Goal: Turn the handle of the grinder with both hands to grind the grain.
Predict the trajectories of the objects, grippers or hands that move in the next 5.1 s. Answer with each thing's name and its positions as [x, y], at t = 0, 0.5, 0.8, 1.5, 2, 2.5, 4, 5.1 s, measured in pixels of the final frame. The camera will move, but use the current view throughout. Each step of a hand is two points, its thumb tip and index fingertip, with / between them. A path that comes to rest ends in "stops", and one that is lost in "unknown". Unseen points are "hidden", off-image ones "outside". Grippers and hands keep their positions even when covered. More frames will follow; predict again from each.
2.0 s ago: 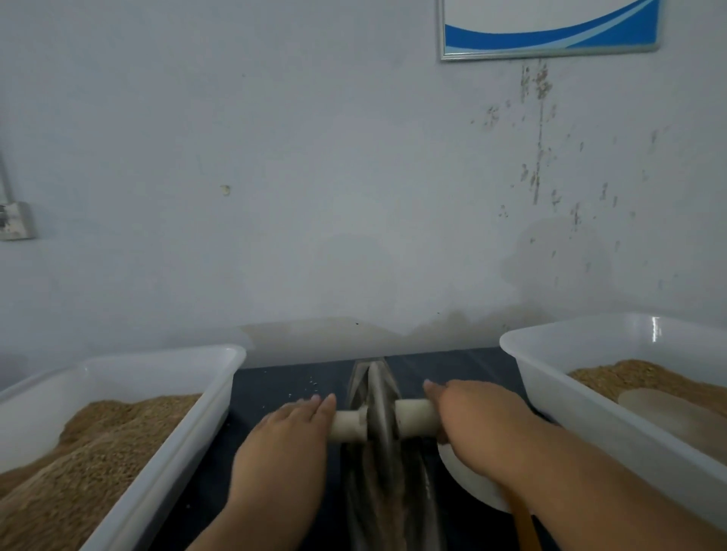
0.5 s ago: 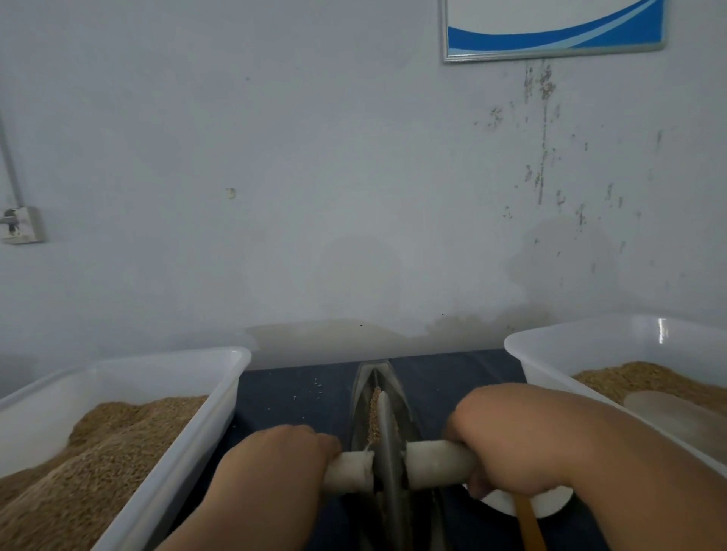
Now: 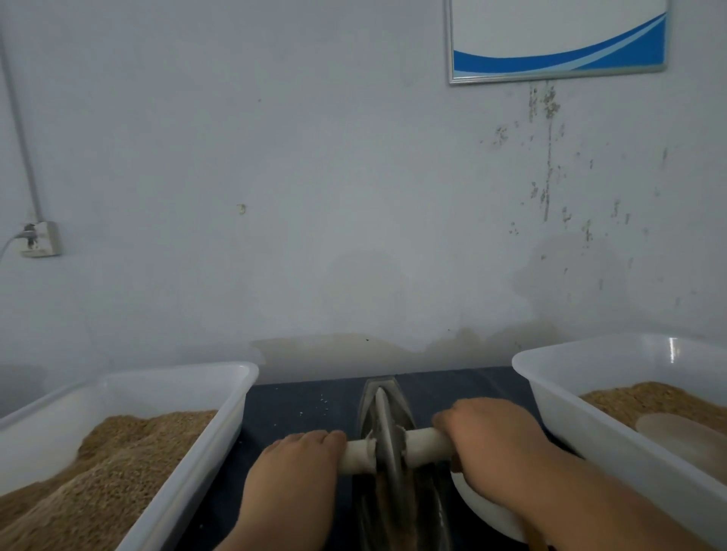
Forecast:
metal grinding wheel with white-wrapped handles: [389, 451] [391, 470] [387, 438] [385, 433] [397, 490] [387, 421] [377, 409] [390, 451]
left hand: [338, 458]/[356, 420] [333, 476]/[352, 429] [333, 443]/[348, 396] [326, 442]/[344, 390] [335, 497]/[346, 469] [324, 436]/[340, 381] [321, 459]/[318, 389] [343, 460]/[337, 436]
right hand: [462, 446]/[445, 436] [481, 463]/[456, 452] [454, 442]/[432, 422] [457, 436]/[422, 384] [476, 513]/[466, 483] [453, 422]/[424, 375] [434, 419]/[425, 374] [459, 478]/[444, 447]

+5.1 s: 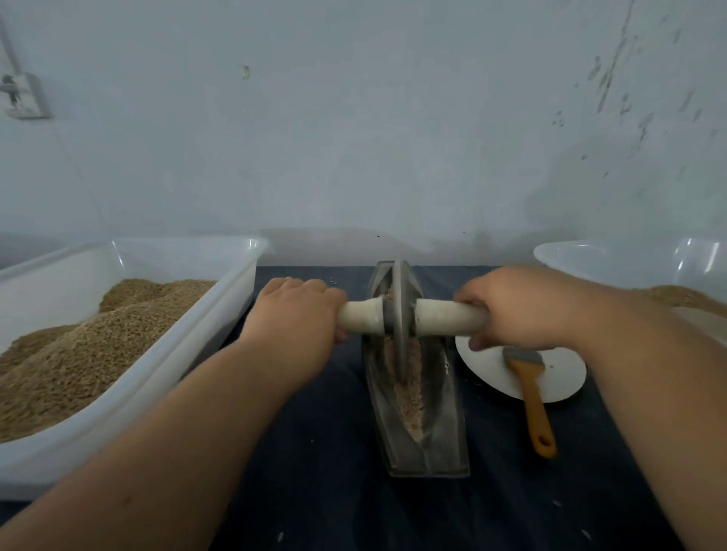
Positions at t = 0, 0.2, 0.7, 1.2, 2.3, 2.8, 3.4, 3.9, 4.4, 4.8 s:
metal grinding wheel with white-wrapped handles: [400, 317] [405, 338] [402, 301] [401, 324] [401, 296] [404, 349] [404, 297] [402, 348] [404, 300] [396, 349]
left hand: [353, 320]/[347, 301] [350, 342]/[340, 326] [351, 305]/[351, 280] [341, 332]/[352, 309] [339, 300]/[349, 251] [343, 379]/[334, 349] [348, 317]/[354, 260] [331, 376]/[333, 338] [329, 315]/[347, 266] [323, 385]/[321, 340]
right hand: [466, 344]/[454, 317] [484, 367]/[469, 343] [459, 319]/[447, 296] [467, 349]/[464, 331] [464, 309]/[458, 280] [495, 381]/[503, 366] [454, 327]/[457, 295] [490, 378]/[499, 356] [450, 324]/[437, 271] [468, 372]/[463, 344]

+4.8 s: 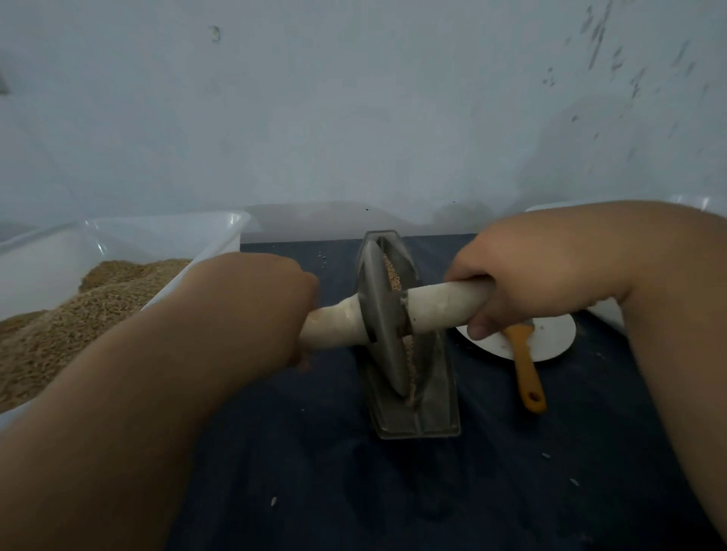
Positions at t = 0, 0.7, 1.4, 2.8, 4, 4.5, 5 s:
metal grinding wheel with white-wrapped handles: [384, 316] [383, 285] [392, 272] [402, 316] [389, 292] [395, 299] [394, 278]
left hand: [312, 355]/[307, 311] [322, 310]/[315, 289] [321, 286]/[326, 232] [325, 333]/[316, 307] [328, 302]/[342, 277] [330, 303]/[343, 283] [324, 279]/[344, 243]
right hand: [457, 334]/[452, 307] [447, 294]/[451, 282] [462, 278]/[437, 234] [466, 336]/[478, 311] [450, 302]/[452, 296] [454, 322]/[463, 305] [455, 287]/[437, 273]

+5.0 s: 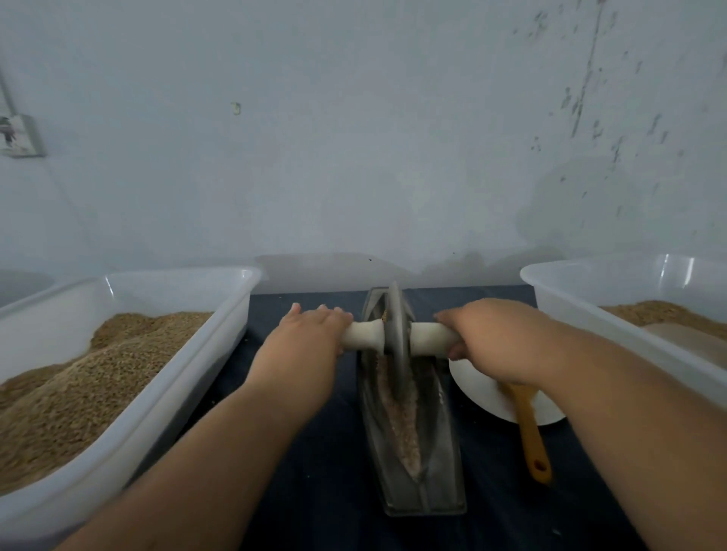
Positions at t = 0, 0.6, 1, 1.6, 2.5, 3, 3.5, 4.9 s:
metal grinding wheel with white-wrapped handles: [398, 337] [402, 379] [392, 332] [405, 366] [403, 362] [398, 355] [396, 346] [402, 374]
left hand: [331, 339]/[350, 303] [339, 386]/[351, 360] [339, 346]/[345, 316] [343, 378]/[353, 352] [335, 367]/[349, 343] [338, 363]/[349, 338] [330, 357]/[354, 317] [348, 379]/[358, 350]
right hand: [457, 347]/[440, 332] [473, 405]/[475, 383] [449, 335]/[429, 310] [466, 391]/[471, 376] [463, 384]/[468, 370] [455, 376]/[456, 357] [457, 354]/[451, 346] [460, 396]/[464, 373]

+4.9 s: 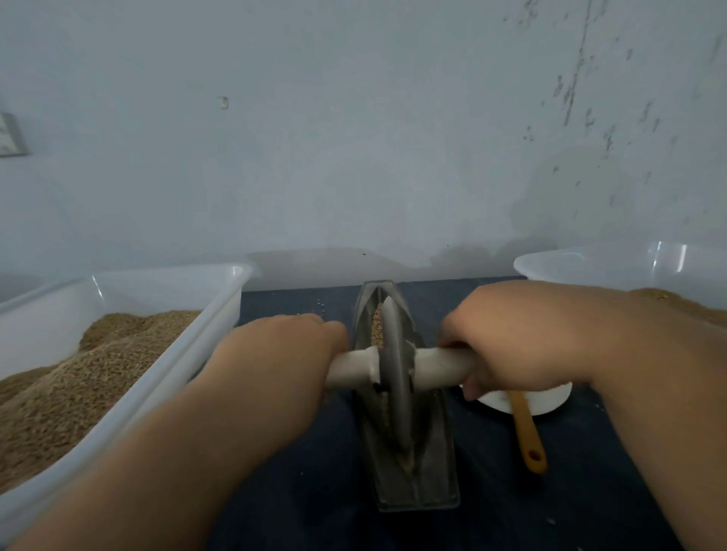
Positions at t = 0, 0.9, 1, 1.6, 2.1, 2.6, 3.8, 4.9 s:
metal grinding wheel with white-wrapped handles: [395, 367] [389, 363] [387, 372] [380, 316] [384, 314] [378, 304] [391, 315] [392, 342]
left hand: [340, 374]/[350, 344] [340, 377]/[349, 349] [339, 392]/[350, 355] [303, 334]/[324, 289] [302, 330]/[301, 307] [300, 325]/[299, 295] [314, 328]/[317, 296] [303, 354]/[297, 333]
right hand: [454, 388]/[458, 365] [450, 378]/[446, 360] [457, 388]/[439, 366] [441, 320]/[433, 294] [441, 319]/[431, 292] [445, 299]/[442, 275] [456, 324]/[450, 309] [476, 358]/[472, 335]

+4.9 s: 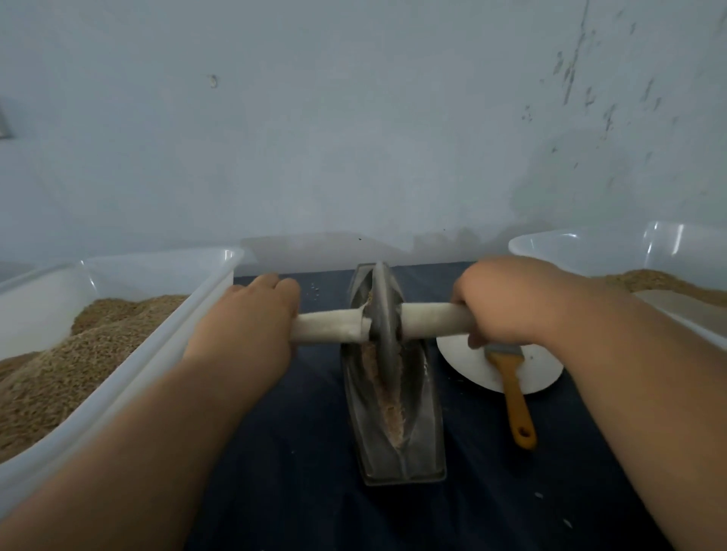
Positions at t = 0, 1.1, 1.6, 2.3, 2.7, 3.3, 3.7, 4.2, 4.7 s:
metal grinding wheel with white-wrapped handles: [384, 323] [381, 324] [384, 297] [375, 287] [387, 331] [383, 295] [390, 331] [380, 297] [401, 336]
left hand: [294, 335]/[288, 314] [290, 341]/[291, 326] [316, 310]/[308, 263] [294, 307]/[299, 267] [296, 343]/[303, 321] [324, 311]/[322, 262] [320, 339]/[320, 313] [316, 335]/[316, 265] [337, 360]/[339, 281]
right hand: [468, 338]/[465, 315] [464, 325]/[460, 317] [454, 309]/[447, 291] [449, 281]/[431, 255] [470, 353]/[464, 333] [440, 310]/[423, 265] [454, 342]/[456, 329] [437, 299]/[425, 259] [491, 332]/[487, 340]

